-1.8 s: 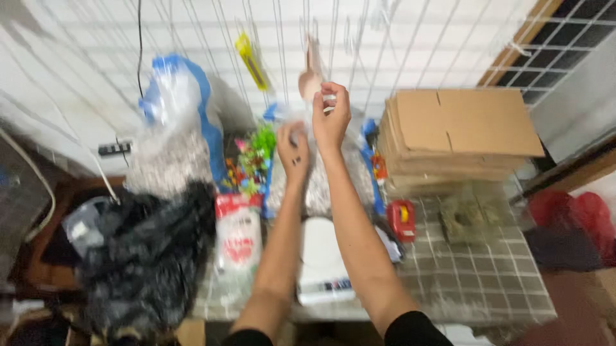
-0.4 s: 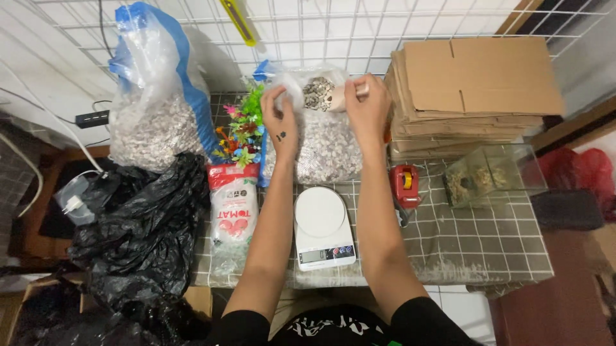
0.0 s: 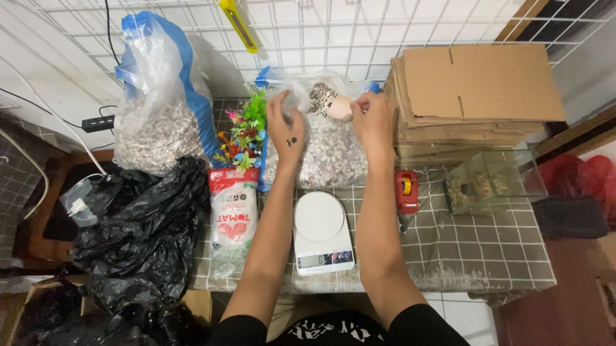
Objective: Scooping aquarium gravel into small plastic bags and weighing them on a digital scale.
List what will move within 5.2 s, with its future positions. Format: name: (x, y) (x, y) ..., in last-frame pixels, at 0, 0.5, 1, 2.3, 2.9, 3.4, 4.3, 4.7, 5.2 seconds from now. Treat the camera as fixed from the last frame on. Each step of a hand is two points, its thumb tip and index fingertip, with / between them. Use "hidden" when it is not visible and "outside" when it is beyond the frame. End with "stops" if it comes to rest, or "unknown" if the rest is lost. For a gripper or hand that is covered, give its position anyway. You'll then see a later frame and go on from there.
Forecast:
pale pink plastic scoop: (341, 108) (325, 99) (330, 97) (315, 84) (338, 96) (334, 96) (335, 101) (336, 98) (337, 95)
small clear plastic bag: (296, 99) (292, 98) (295, 97) (302, 101) (307, 100) (310, 102) (313, 106) (312, 105) (305, 105)
left hand: (294, 108)/(292, 91) (293, 109)/(289, 103) (294, 107)/(292, 94) (312, 100)/(295, 91) (300, 101)/(292, 91) (299, 107)/(308, 104) (309, 115)/(307, 99) (312, 116)/(305, 97) (298, 107)/(298, 94)
right hand: (353, 105)/(357, 109) (330, 103)/(336, 105) (343, 89)/(342, 97) (316, 89)/(315, 82) (344, 93)/(342, 95) (340, 99)/(339, 98) (339, 102)/(341, 101) (344, 98)/(341, 102) (349, 97)/(345, 97)

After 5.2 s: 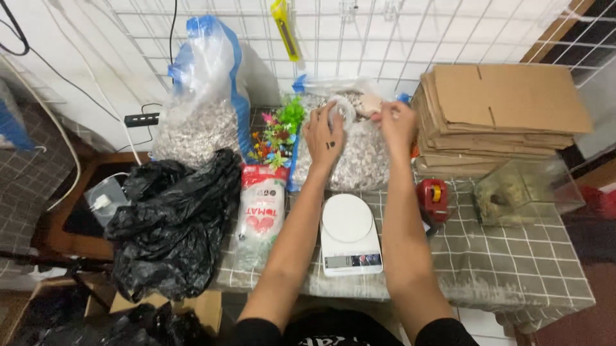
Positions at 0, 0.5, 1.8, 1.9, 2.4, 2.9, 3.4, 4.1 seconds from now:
pale pink plastic scoop: (372, 106) (384, 91) (369, 112) (363, 111) (361, 105) (387, 94) (346, 96) (362, 110)
left hand: (334, 114)/(335, 102) (336, 109)/(337, 96) (326, 109)/(326, 95) (327, 107)/(325, 93) (331, 109)/(319, 91) (327, 105)/(332, 97) (330, 102)/(330, 92) (328, 118)/(332, 113)
right hand: (382, 108)/(378, 108) (399, 91)/(395, 90) (375, 116)/(375, 119) (370, 114)/(370, 117) (370, 103)/(370, 107) (405, 92)/(400, 101) (356, 106)/(356, 97) (367, 94)/(367, 96)

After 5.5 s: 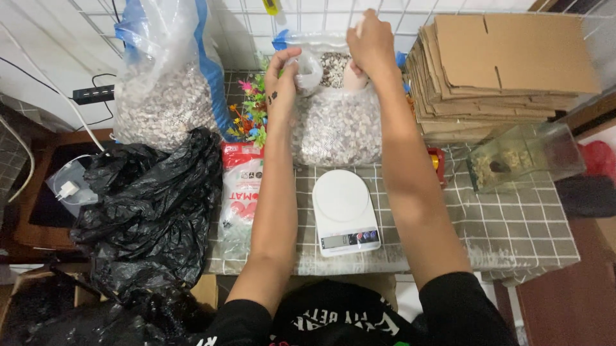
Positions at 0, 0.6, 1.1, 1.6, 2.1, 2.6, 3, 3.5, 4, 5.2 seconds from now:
pale pink plastic scoop: (354, 75) (347, 76) (344, 74) (341, 68) (356, 81) (349, 72) (371, 76) (354, 71) (362, 61) (358, 55)
small clear plastic bag: (307, 73) (309, 70) (309, 68) (309, 68) (330, 77) (334, 77) (329, 72) stops
left hand: (294, 67)/(299, 53) (296, 66)/(304, 47) (295, 63)/(301, 45) (299, 65)/(297, 46) (313, 73)/(323, 64) (333, 78)/(333, 73) (314, 69)/(328, 53) (316, 78)/(327, 71) (321, 69)/(327, 52) (313, 71)/(323, 64)
right hand: (352, 29)/(363, 12) (361, 31)/(363, 44) (359, 35)/(363, 50) (363, 39)/(365, 53) (360, 85)/(367, 94) (355, 79)/(362, 82) (378, 83)/(385, 91) (353, 79)/(363, 86) (372, 55)/(383, 71) (369, 43)/(379, 51)

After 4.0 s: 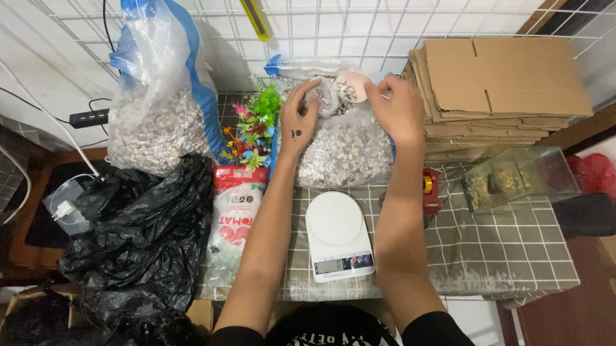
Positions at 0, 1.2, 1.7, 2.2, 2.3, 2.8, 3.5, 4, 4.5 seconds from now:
pale pink plastic scoop: (355, 86) (351, 82) (350, 104) (355, 103) (351, 100) (350, 90) (363, 91) (333, 89) (323, 73)
small clear plastic bag: (324, 98) (322, 98) (315, 96) (310, 91) (313, 92) (314, 93) (318, 93) (319, 99) (312, 88)
left hand: (315, 94)/(321, 78) (308, 96)/(317, 89) (299, 95)/(308, 80) (296, 93)/(298, 70) (300, 90)/(300, 69) (302, 94)/(308, 77) (310, 97)/(313, 71) (315, 101)/(317, 76) (314, 87)/(308, 59)
right hand: (365, 82)/(376, 96) (361, 71)/(372, 78) (349, 111)/(361, 111) (358, 102)/(369, 105) (351, 101)/(362, 103) (345, 99)/(353, 100) (373, 88)/(383, 94) (334, 95)/(345, 95) (326, 78)/(335, 83)

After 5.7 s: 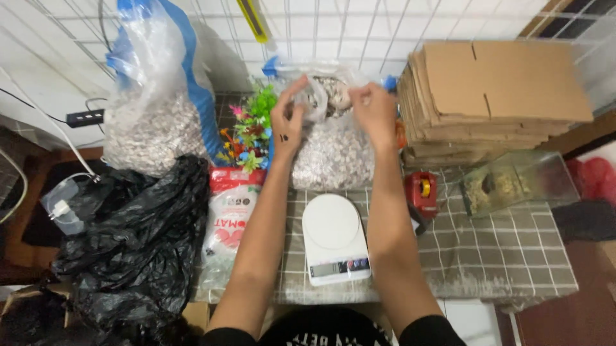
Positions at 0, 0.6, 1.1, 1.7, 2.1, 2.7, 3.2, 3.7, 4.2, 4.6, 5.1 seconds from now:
pale pink plastic scoop: (354, 96) (331, 91) (334, 82) (356, 105) (350, 102) (311, 97) (344, 101) (339, 99) (340, 94) (360, 81) (324, 87)
small clear plastic bag: (314, 100) (311, 100) (315, 97) (314, 95) (307, 96) (268, 88) (303, 96) (312, 102) (311, 103) (310, 98) (308, 97)
left hand: (300, 103)/(306, 75) (306, 118)/(304, 71) (312, 111)/(312, 100) (309, 100)/(312, 92) (289, 95)/(291, 88) (244, 93)/(238, 83) (298, 102)/(294, 97) (301, 104)/(300, 100) (293, 99)/(309, 82) (300, 98)/(307, 69) (297, 94)/(297, 65)
right hand: (351, 92)/(357, 98) (331, 96)/(342, 97) (341, 83)/(346, 86) (363, 108)/(372, 105) (367, 100)/(369, 105) (312, 108)/(322, 115) (359, 105)/(363, 102) (345, 103)/(349, 97) (346, 104)/(355, 97) (371, 90)/(379, 83) (343, 96)/(342, 86)

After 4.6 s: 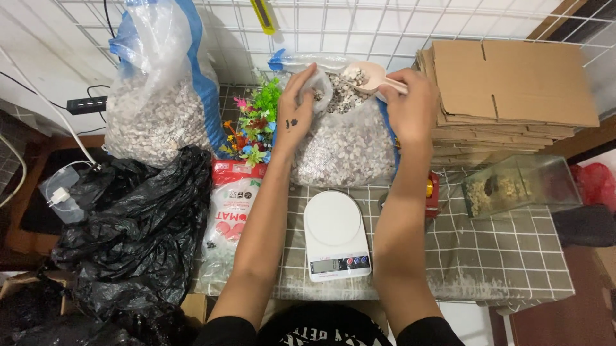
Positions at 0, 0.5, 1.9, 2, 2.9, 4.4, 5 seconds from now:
pale pink plastic scoop: (370, 77) (334, 82) (344, 97) (342, 94) (348, 86) (359, 95) (343, 95)
small clear plastic bag: (319, 92) (316, 92) (313, 96) (316, 93) (317, 111) (315, 98) (313, 94)
left hand: (308, 92)/(316, 63) (305, 88)/(307, 58) (297, 82)/(292, 74) (302, 82)/(293, 73) (323, 124)/(317, 99) (312, 89)/(309, 100) (303, 100)/(307, 74)
right hand: (380, 87)/(388, 80) (353, 91)/(352, 81) (354, 101)/(360, 98) (347, 102)/(352, 96) (357, 95)/(365, 91) (370, 103)/(372, 96) (353, 100)/(355, 95)

